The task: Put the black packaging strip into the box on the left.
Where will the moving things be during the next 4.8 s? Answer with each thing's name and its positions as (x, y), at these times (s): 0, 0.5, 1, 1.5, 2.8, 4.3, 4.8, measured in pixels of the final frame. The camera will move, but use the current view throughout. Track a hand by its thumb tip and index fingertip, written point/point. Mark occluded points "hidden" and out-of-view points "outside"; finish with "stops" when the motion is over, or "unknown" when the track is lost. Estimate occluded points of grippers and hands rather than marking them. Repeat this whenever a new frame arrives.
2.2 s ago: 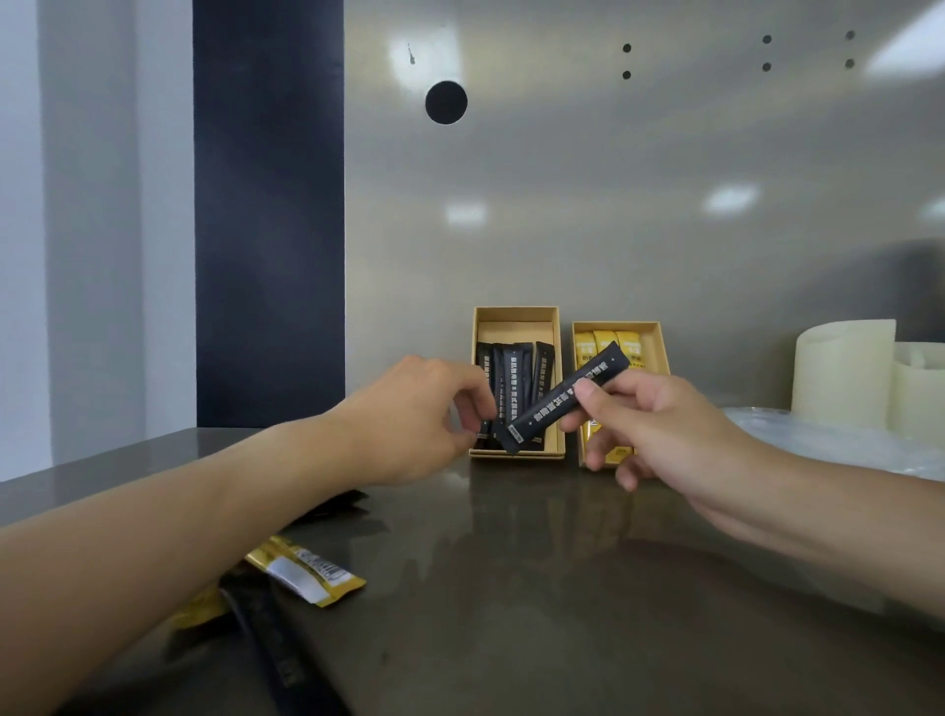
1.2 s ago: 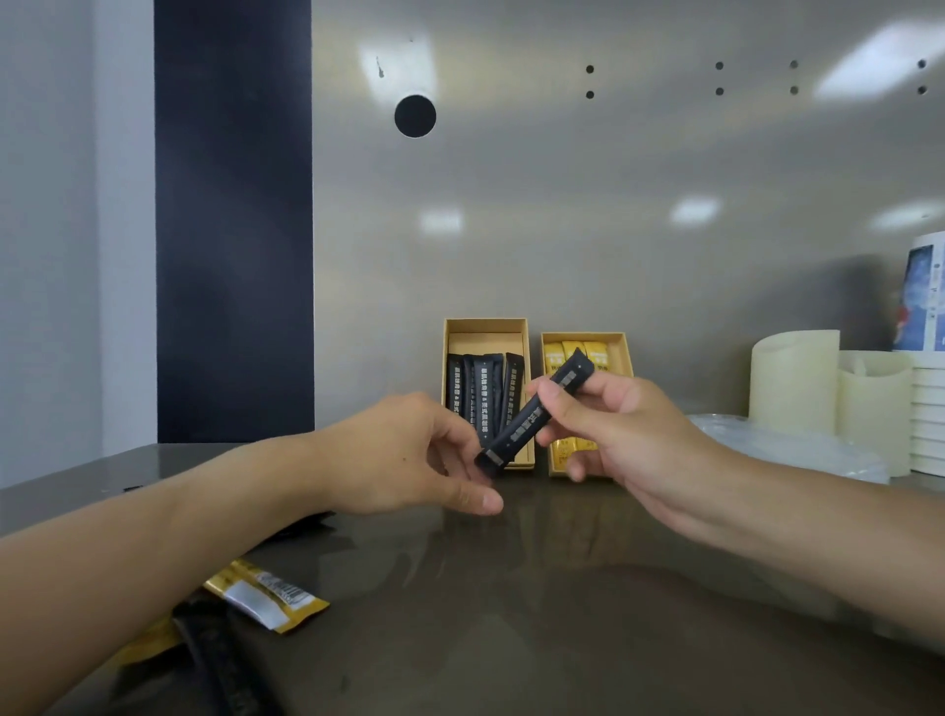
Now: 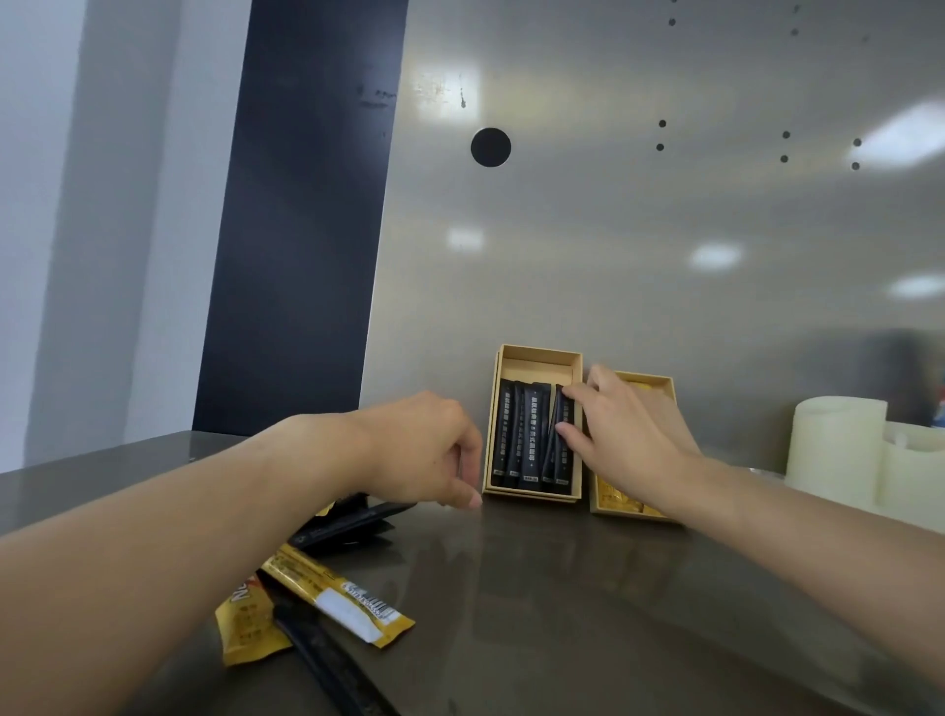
black packaging strip: hidden (346, 495) (362, 491) (539, 448) (546, 460) (567, 423) (545, 431)
left hand: (485, 498)/(471, 492) (424, 468)/(414, 467) (426, 483)/(407, 488) (526, 392)/(536, 397) (543, 436)/(547, 422) (453, 482)/(448, 483) (454, 479)/(444, 480)
right hand: (551, 415)/(562, 384) (545, 500)/(579, 515) (575, 504)/(577, 504) (564, 489)/(537, 464) (552, 498)/(555, 489) (564, 406)/(574, 406) (541, 415)/(557, 409)

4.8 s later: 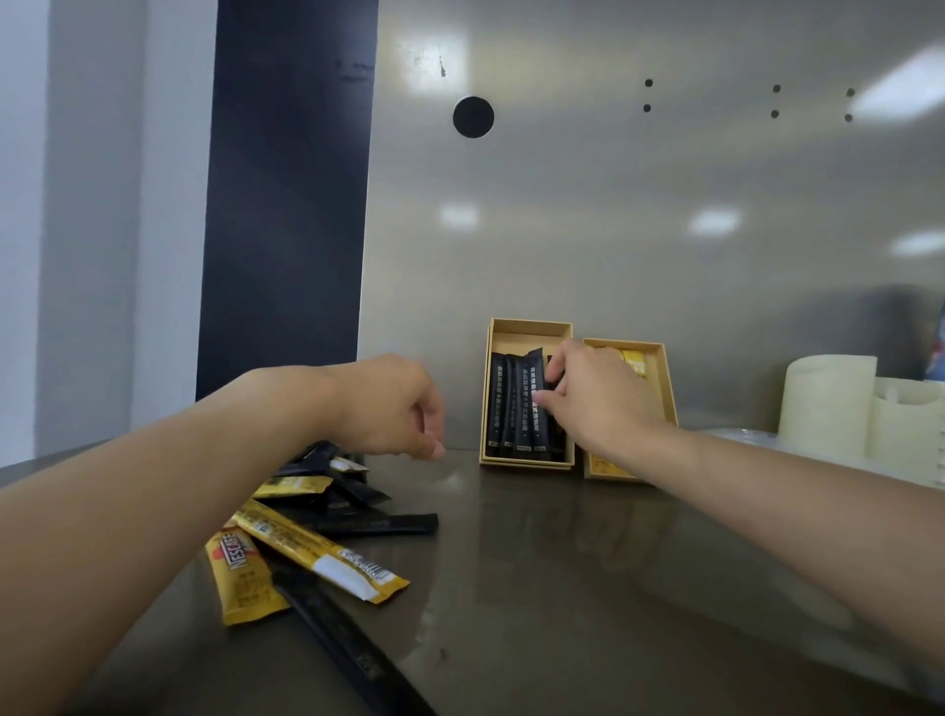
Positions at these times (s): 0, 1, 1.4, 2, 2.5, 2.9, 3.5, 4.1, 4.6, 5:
black packaging strip: hidden hidden (353, 437) (466, 391) (515, 439) (523, 432) (580, 438) (583, 424) (512, 388) (506, 398)
black packaging strip: hidden hidden hidden (362, 457) (375, 487) (375, 487) (375, 487) (365, 490) (358, 479) (365, 475)
left hand: (448, 450)/(439, 453) (370, 437)/(337, 422) (342, 454)/(331, 452) (457, 391)/(473, 384) (512, 431)/(519, 429) (509, 444)/(516, 439) (492, 426)/(482, 435) (457, 481)/(441, 480) (455, 477)/(438, 475) (461, 468)/(445, 465)
right hand: (533, 386)/(549, 379) (518, 469)/(557, 496) (517, 465)/(554, 495) (545, 414)/(557, 461) (562, 396)/(555, 416) (570, 393)/(560, 414) (569, 409)/(579, 417) (576, 408)/(588, 423) (512, 380)/(519, 372) (505, 397)/(519, 395)

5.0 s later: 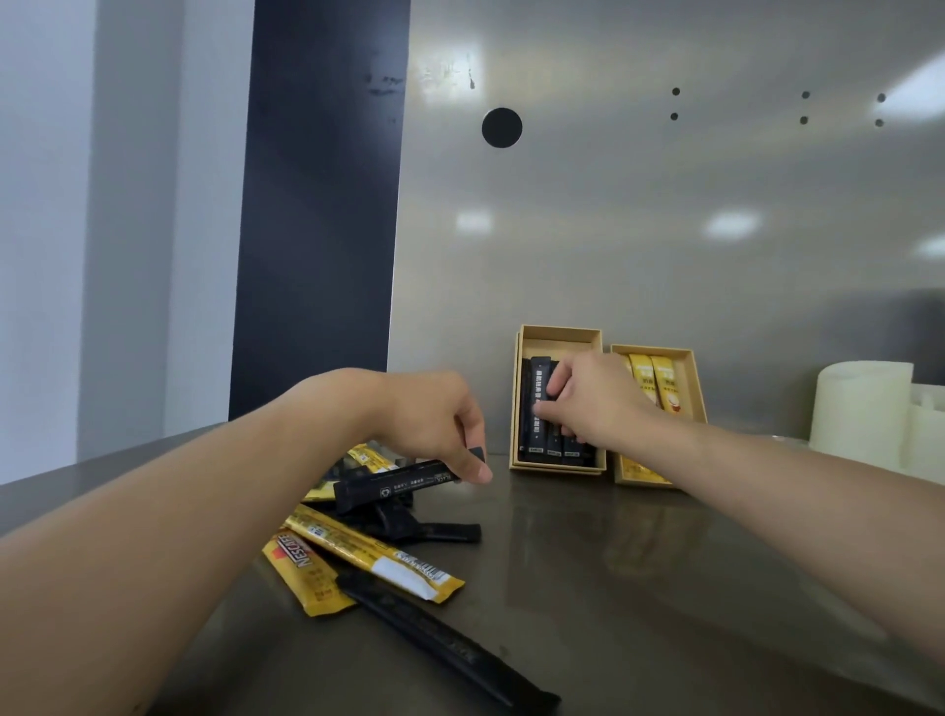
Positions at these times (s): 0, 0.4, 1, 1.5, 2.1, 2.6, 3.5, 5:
black packaging strip: (409, 478) (452, 444) (613, 442) (597, 460) (590, 459) (591, 456) (624, 449) (582, 409)
black packaging strip: (421, 531) (421, 531) (421, 531) (421, 531) (421, 531) (421, 531) (422, 535) (440, 484)
left hand: (499, 473)/(481, 470) (522, 390)/(503, 399) (560, 387)/(563, 391) (534, 414)/(558, 392) (546, 400)/(556, 390) (571, 398)/(563, 381) (456, 558)/(470, 537) (532, 468)/(518, 457)
right hand: (536, 403)/(550, 401) (610, 430)/(592, 431) (614, 421)/(579, 455) (598, 449)/(582, 446) (590, 448)/(572, 457) (580, 465)/(575, 461) (615, 443)/(620, 427) (571, 391)/(571, 346)

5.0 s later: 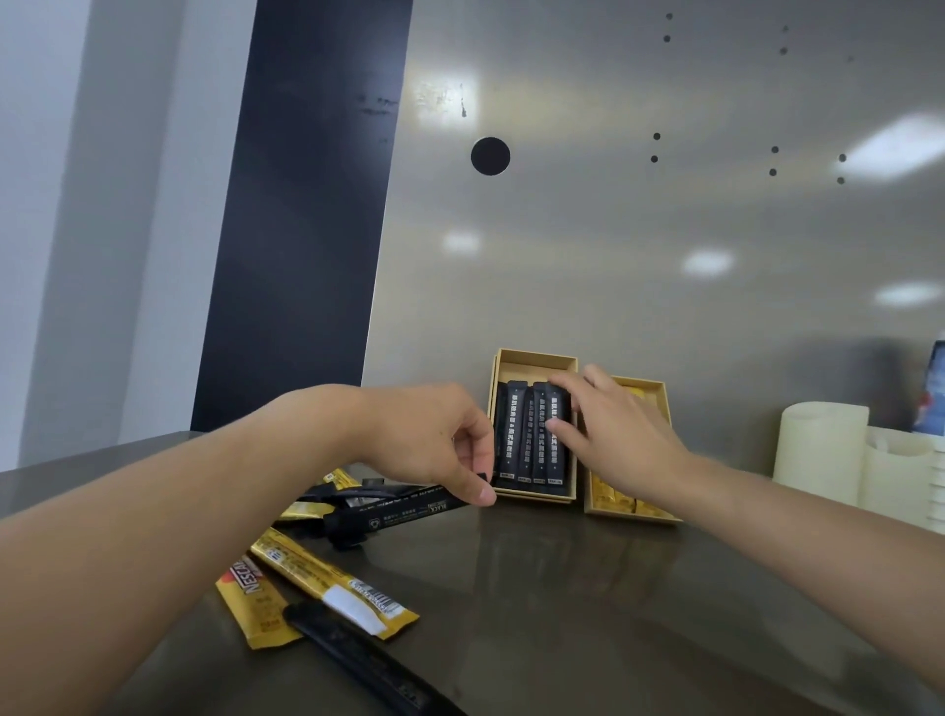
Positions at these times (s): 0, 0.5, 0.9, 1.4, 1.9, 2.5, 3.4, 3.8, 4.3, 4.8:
black packaging strip: (406, 508) (441, 481) (527, 469) (554, 492) (541, 487) (539, 487) (559, 450) (523, 429) (516, 437) (526, 437)
yellow Nescafe packaging strip: (341, 481) (341, 481) (341, 481) (341, 481) (341, 481) (341, 481) (341, 481) (341, 481) (341, 481) (394, 453)
left hand: (501, 495)/(488, 482) (515, 421)/(495, 420) (542, 389)/(524, 397) (541, 402)/(544, 406) (524, 411)/(533, 404) (539, 426)/(537, 424) (468, 442)/(456, 452) (452, 439)/(440, 450) (401, 455)/(380, 455) (387, 487)/(365, 480)
right hand: (545, 417)/(547, 372) (563, 451)/(542, 445) (573, 442)/(526, 468) (546, 465)/(528, 484) (536, 493)/(518, 502) (535, 494)/(534, 499) (553, 444)/(562, 439) (524, 420)/(536, 404) (524, 435)/(532, 438) (569, 497)/(574, 505)

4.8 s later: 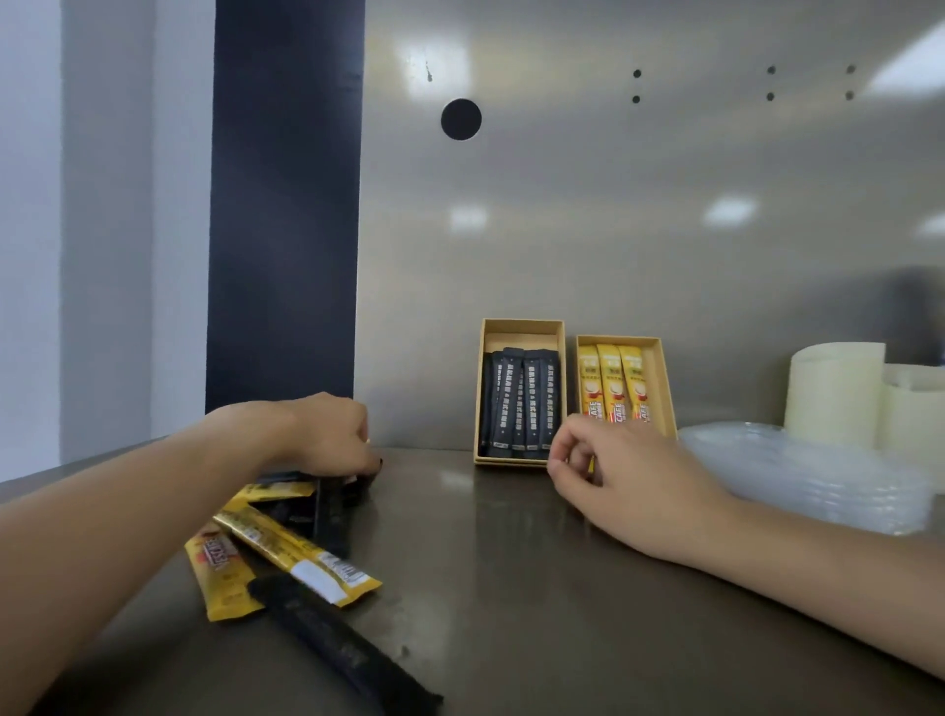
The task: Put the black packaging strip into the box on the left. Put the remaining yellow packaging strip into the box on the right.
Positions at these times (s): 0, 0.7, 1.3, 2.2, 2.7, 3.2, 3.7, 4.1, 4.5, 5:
yellow Nescafe packaging strip: (380, 433) (451, 381) (494, 424) (522, 411) (545, 418) (663, 380) (646, 403) (652, 404) (652, 405) (652, 386)
left hand: (375, 464)/(357, 460) (449, 373)/(474, 383) (486, 363)/(504, 422) (496, 437)/(492, 441) (523, 470)/(498, 471) (511, 450)/(500, 457) (509, 443)/(498, 453) (507, 444)/(497, 455) (505, 442)/(492, 456) (494, 432)/(483, 448)
right hand: (550, 461)/(556, 468) (551, 439)/(552, 431) (553, 414)/(561, 421) (555, 402)/(549, 399) (545, 408)/(538, 416) (654, 373)/(649, 381) (639, 395)/(653, 384) (638, 406)/(641, 382) (631, 407)/(632, 381) (586, 405)/(597, 423)

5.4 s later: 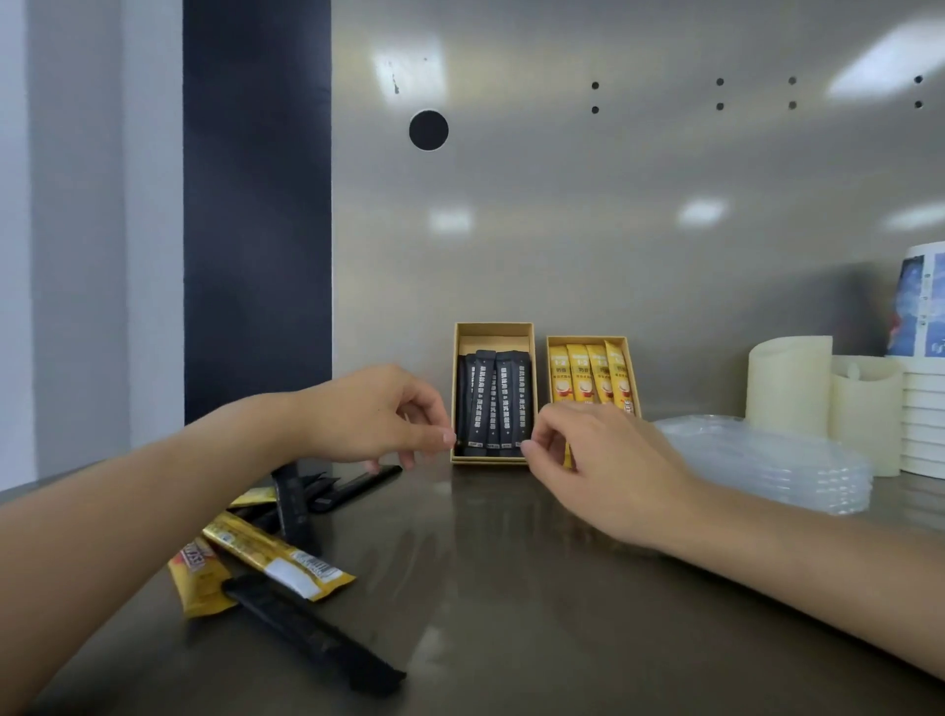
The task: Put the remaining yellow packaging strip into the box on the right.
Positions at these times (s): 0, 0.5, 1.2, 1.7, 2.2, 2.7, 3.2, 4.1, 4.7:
black packaging strip: (356, 487) (361, 489) (423, 437) (439, 454) (456, 468) (486, 456) (496, 420) (531, 378) (539, 413)
left hand: (455, 435)/(447, 445) (394, 481)/(384, 469) (416, 419)/(438, 427) (439, 426)/(464, 434) (453, 433)/(479, 439) (464, 443)/(477, 448) (456, 423)/(459, 424) (483, 433)/(474, 450) (484, 439)/(482, 446)
right hand: (523, 437)/(543, 457) (508, 455)/(528, 473) (508, 460)/(524, 476) (504, 465)/(484, 385) (509, 466)/(491, 422) (521, 444)/(525, 438) (545, 415)/(540, 419) (536, 379)/(532, 380) (535, 405)/(534, 406)

